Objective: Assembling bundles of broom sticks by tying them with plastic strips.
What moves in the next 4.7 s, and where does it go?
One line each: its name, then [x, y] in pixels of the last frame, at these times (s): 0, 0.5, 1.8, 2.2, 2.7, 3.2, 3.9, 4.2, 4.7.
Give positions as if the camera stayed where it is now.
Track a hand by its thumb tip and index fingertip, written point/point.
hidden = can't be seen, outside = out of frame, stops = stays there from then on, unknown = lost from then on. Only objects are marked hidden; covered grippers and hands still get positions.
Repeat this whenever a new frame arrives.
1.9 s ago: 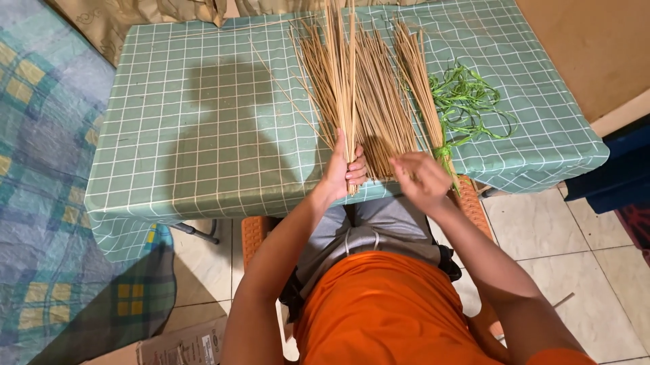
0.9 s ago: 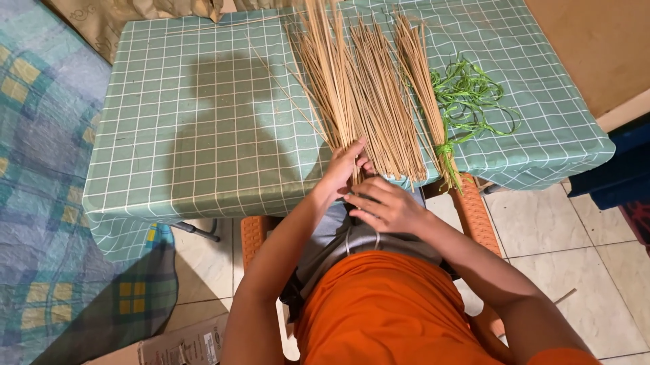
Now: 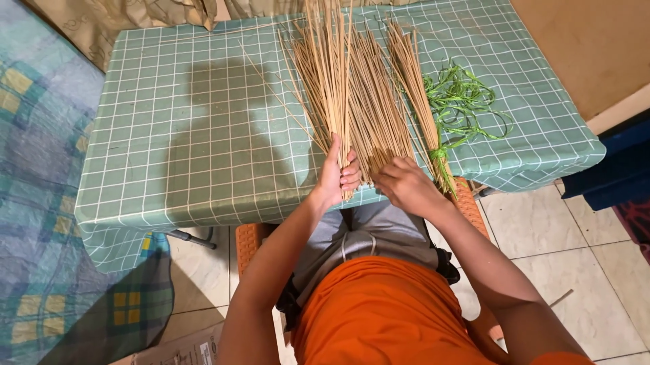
bundle of broom sticks: [335, 93] [336, 92] [337, 97] [339, 101] [342, 100] [393, 89] [320, 87] [283, 101] [249, 113]
left hand: [332, 136]/[349, 160] [334, 137]/[350, 161] [338, 134]/[356, 155] [364, 148]/[357, 160] [366, 145]/[352, 171] [393, 185]/[382, 200] [337, 108]/[353, 89] [306, 90]/[317, 122] [237, 87]/[255, 121]
right hand: [376, 186]/[376, 181] [380, 182]/[381, 180] [385, 187]/[385, 192] [356, 209]/[354, 208] [347, 205]/[363, 195] [366, 105]/[362, 102] [364, 149]/[360, 145] [358, 166]/[354, 164] [384, 152]/[390, 146]

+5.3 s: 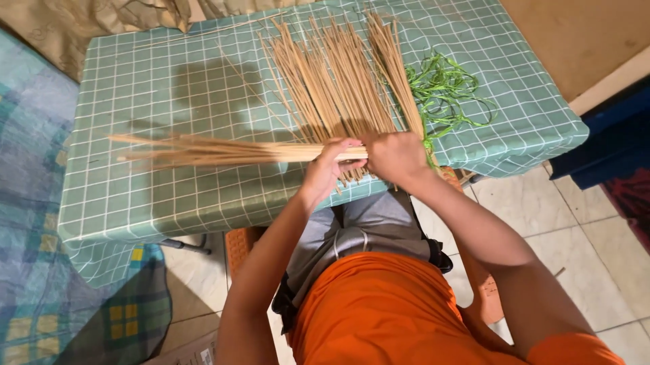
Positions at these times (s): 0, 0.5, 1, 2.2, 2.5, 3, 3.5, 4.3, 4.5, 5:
bundle of broom sticks: [266, 152] [240, 148] [245, 151] [265, 159] [262, 158] [213, 164] [208, 161] [197, 163] [231, 149] [233, 152]
green plastic strip: hidden hidden hidden [358, 120] [344, 127] [308, 119] [325, 136] [333, 143] [350, 170] [342, 165]
left hand: [346, 141]/[358, 140] [327, 149]/[331, 150] [325, 153]/[326, 152] [327, 145]/[341, 146] [326, 149]/[339, 150] [298, 130]/[309, 131] [305, 134]/[318, 136] [298, 135]/[309, 136] [320, 153]/[334, 159] [313, 150]/[323, 151]
right hand: [366, 160]/[374, 156] [375, 152]/[369, 140] [456, 103]/[453, 107] [347, 166]/[348, 151] [351, 163]/[349, 140] [356, 165]/[344, 164] [344, 174]/[342, 175] [363, 174]/[330, 163] [393, 141]/[354, 125] [373, 128]/[374, 127]

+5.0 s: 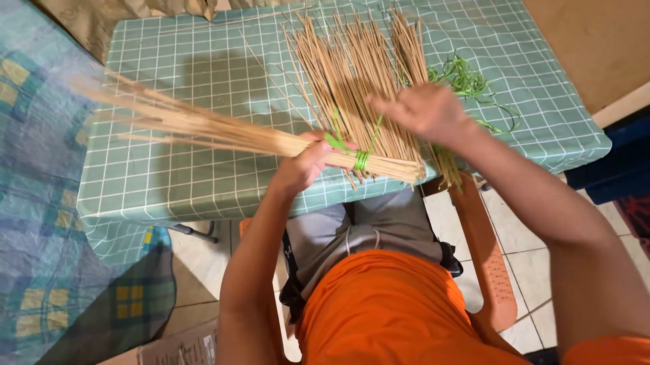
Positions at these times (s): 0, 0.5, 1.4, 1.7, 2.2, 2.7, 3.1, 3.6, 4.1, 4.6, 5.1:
bundle of broom sticks: [256, 138] [262, 137] [255, 129] [221, 135] [225, 134] [213, 151] [222, 133] [242, 147] [233, 153] [235, 149] [227, 154]
green plastic strip: [362, 159] [352, 157] [358, 169] [349, 145] [352, 147] [352, 133] [354, 137] [352, 133] [349, 134] [339, 130] [350, 126]
left hand: [335, 142]/[344, 143] [325, 137]/[333, 141] [327, 147]/[334, 144] [326, 131]/[328, 128] [325, 127]/[326, 126] [323, 121]/[332, 119] [339, 136]/[343, 141] [344, 133]/[334, 126] [341, 138]/[336, 132] [339, 138]/[332, 132] [342, 136]/[345, 136]
right hand: [395, 124]/[396, 123] [386, 131]/[391, 130] [387, 109]/[381, 104] [364, 161]/[363, 161] [360, 176]/[367, 177] [366, 168]/[362, 164] [356, 138]/[353, 140] [361, 138]/[372, 119] [354, 144]/[364, 134] [348, 140]/[345, 131] [347, 138]/[352, 122]

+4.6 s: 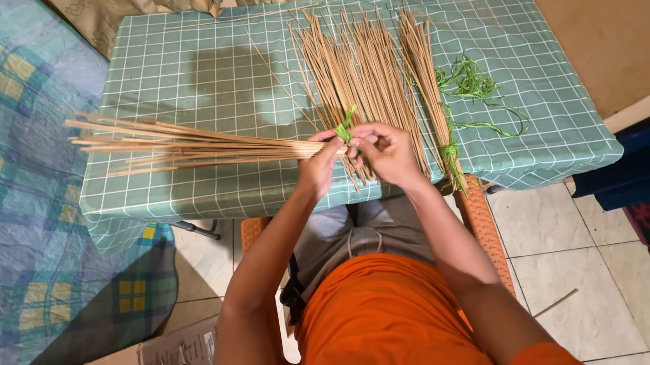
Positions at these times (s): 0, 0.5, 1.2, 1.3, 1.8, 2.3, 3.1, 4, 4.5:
bundle of broom sticks: [239, 148] [230, 153] [214, 155] [208, 156] [206, 151] [209, 144] [224, 129] [235, 106] [370, 90]
green plastic strip: [344, 131] [356, 126] [344, 146] [341, 143] [340, 144] [345, 138] [352, 151] [357, 161] hidden
left hand: [344, 138]/[338, 132] [348, 137]/[350, 137] [345, 136]/[340, 137] [344, 133]/[337, 132] [340, 131]/[336, 132] [345, 134]/[341, 134] [341, 137]/[339, 143] [342, 136]/[334, 146] [347, 142]/[348, 125]
right hand: [354, 141]/[350, 132] [353, 139]/[358, 123] [350, 143]/[351, 141] [346, 141]/[349, 146] [347, 149]/[343, 149] [355, 139]/[351, 136] [354, 150]/[353, 142] [374, 170]/[368, 166] [389, 168]/[388, 127]

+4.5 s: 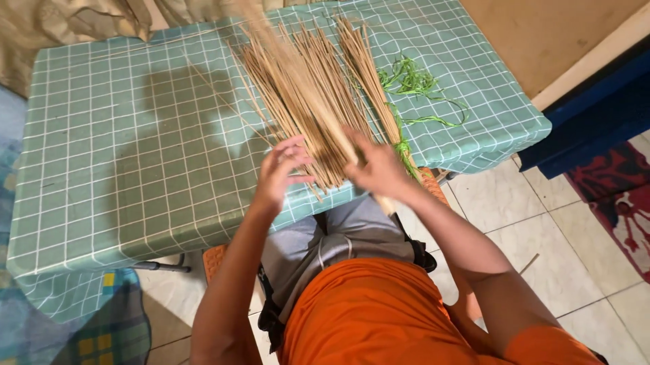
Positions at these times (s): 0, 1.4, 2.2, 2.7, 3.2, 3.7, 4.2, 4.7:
bundle of broom sticks: [313, 101] [379, 97] stops
left hand: [300, 156]/[300, 138] [281, 152]/[290, 151] [303, 156]/[317, 156] [293, 149]/[307, 145] [299, 151]/[307, 157] [281, 152]/[298, 150] [293, 150]/[305, 155] [294, 152]/[304, 156]
right hand: [346, 175]/[339, 134] [336, 191]/[334, 183] [324, 205]/[327, 208] [333, 200]/[331, 180] [347, 180]/[346, 181] [319, 212]/[317, 211] [327, 203]/[320, 178] [336, 191]/[333, 188]

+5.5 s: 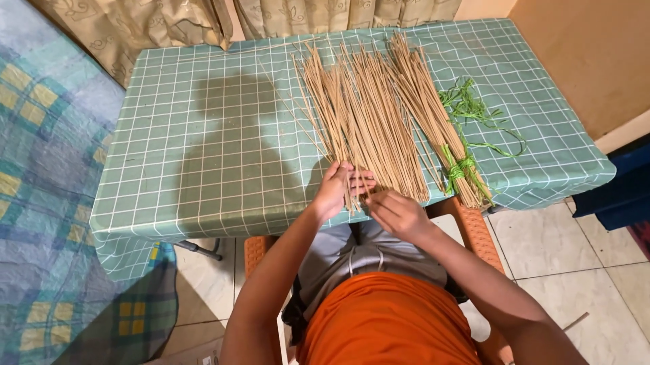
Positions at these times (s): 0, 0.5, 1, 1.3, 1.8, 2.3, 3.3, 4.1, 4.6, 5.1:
small bunch of broom sticks: [335, 120] [345, 117] [319, 116] [317, 117] [335, 121] [338, 124] [385, 123] [364, 120] [341, 113] [321, 115]
left hand: [343, 163]/[350, 168] [345, 161]/[355, 161] [330, 153]/[336, 167] [329, 152]/[336, 167] [340, 156]/[360, 167] [351, 162]/[354, 166] [359, 166]/[361, 197] [354, 162]/[364, 181] [337, 154]/[352, 174] [322, 151]/[337, 170]
right hand: [372, 207]/[372, 208] [358, 213]/[357, 210] [391, 203]/[393, 183] [397, 186]/[397, 185] [359, 219]/[363, 225] [355, 223]/[359, 226] [398, 105]/[397, 108] [378, 128]/[376, 128] [360, 218]/[363, 190] [378, 206]/[375, 203]

